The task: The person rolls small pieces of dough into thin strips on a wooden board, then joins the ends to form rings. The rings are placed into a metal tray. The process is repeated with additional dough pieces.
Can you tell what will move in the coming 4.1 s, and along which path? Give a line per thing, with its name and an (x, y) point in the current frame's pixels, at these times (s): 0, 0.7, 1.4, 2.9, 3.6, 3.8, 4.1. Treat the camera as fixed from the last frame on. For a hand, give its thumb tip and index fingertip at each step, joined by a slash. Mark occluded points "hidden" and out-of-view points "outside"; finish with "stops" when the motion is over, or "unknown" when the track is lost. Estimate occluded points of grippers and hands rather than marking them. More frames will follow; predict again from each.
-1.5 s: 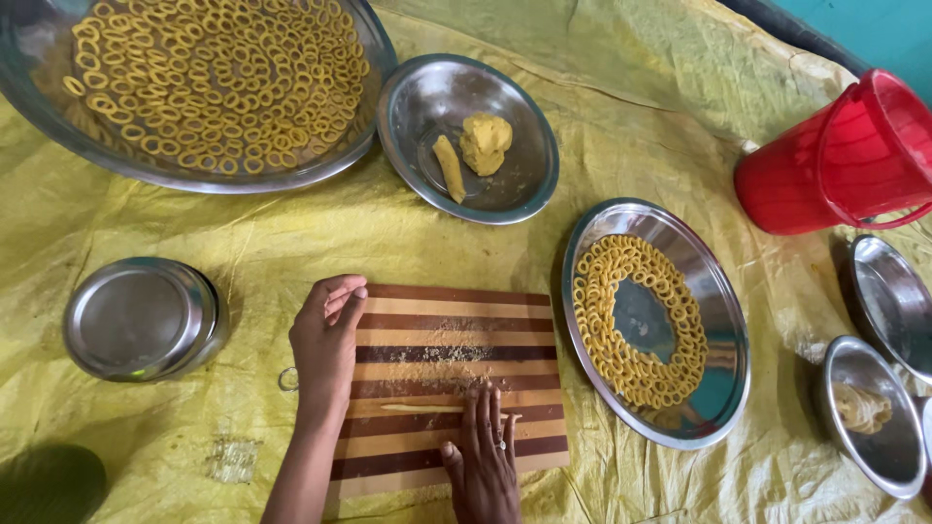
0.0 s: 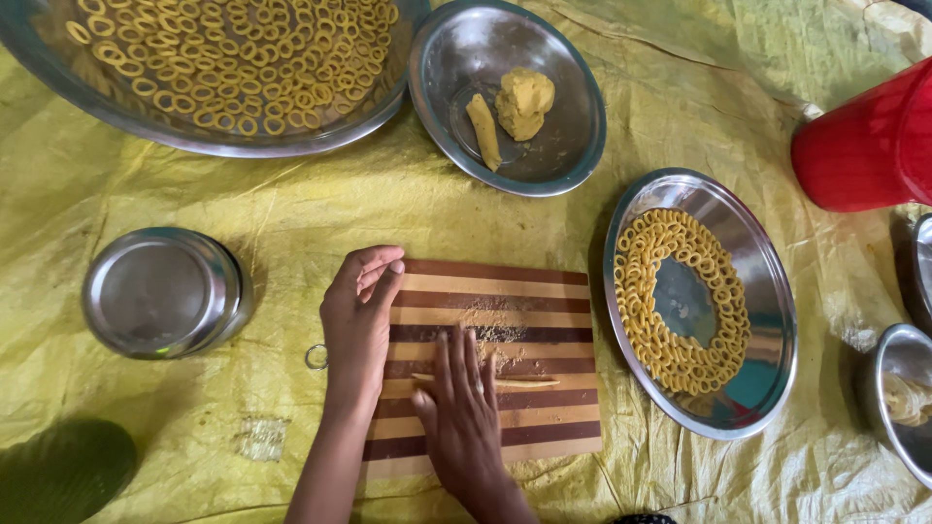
thin yellow dough strip: (486, 381) (489, 314) (494, 378) (488, 355) (487, 377) (483, 402) (485, 390)
right hand: (423, 391)/(448, 335) (433, 247)/(470, 208) (534, 359)/(565, 319) (464, 292)/(495, 250) (452, 337)/(477, 289) (447, 399)/(474, 344) (409, 376)/(439, 323)

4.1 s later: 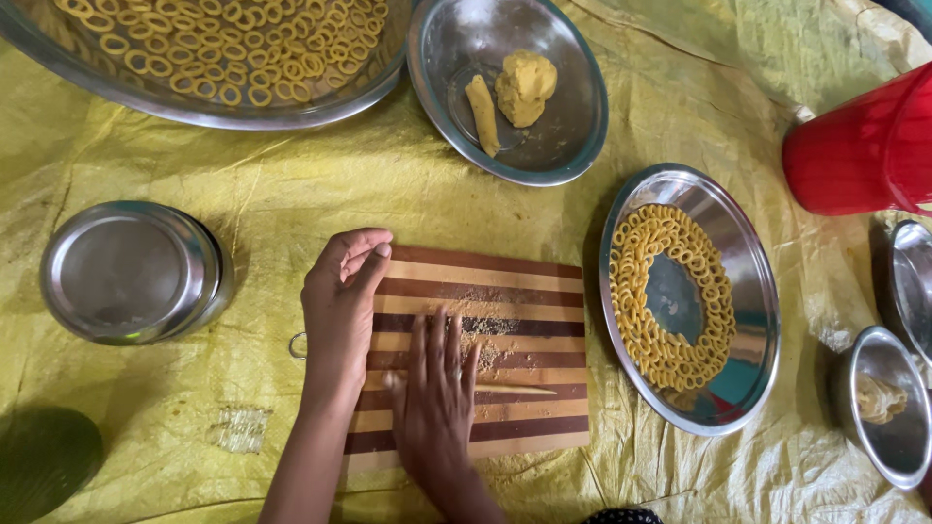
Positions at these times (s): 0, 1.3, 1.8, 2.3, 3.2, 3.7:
thin yellow dough strip: (472, 387) (455, 375) (461, 292) (455, 351) (470, 293) (464, 350)
left hand: (387, 246)/(388, 237) (381, 247)/(381, 236) (374, 244)/(376, 235) (373, 247)/(377, 239) (387, 261)/(392, 255) (386, 267)/(382, 249)
right hand: (394, 370)/(427, 316) (445, 383)/(478, 334) (459, 212)/(492, 182) (439, 325)/(474, 279) (517, 268)/(548, 238) (508, 318)/(540, 284)

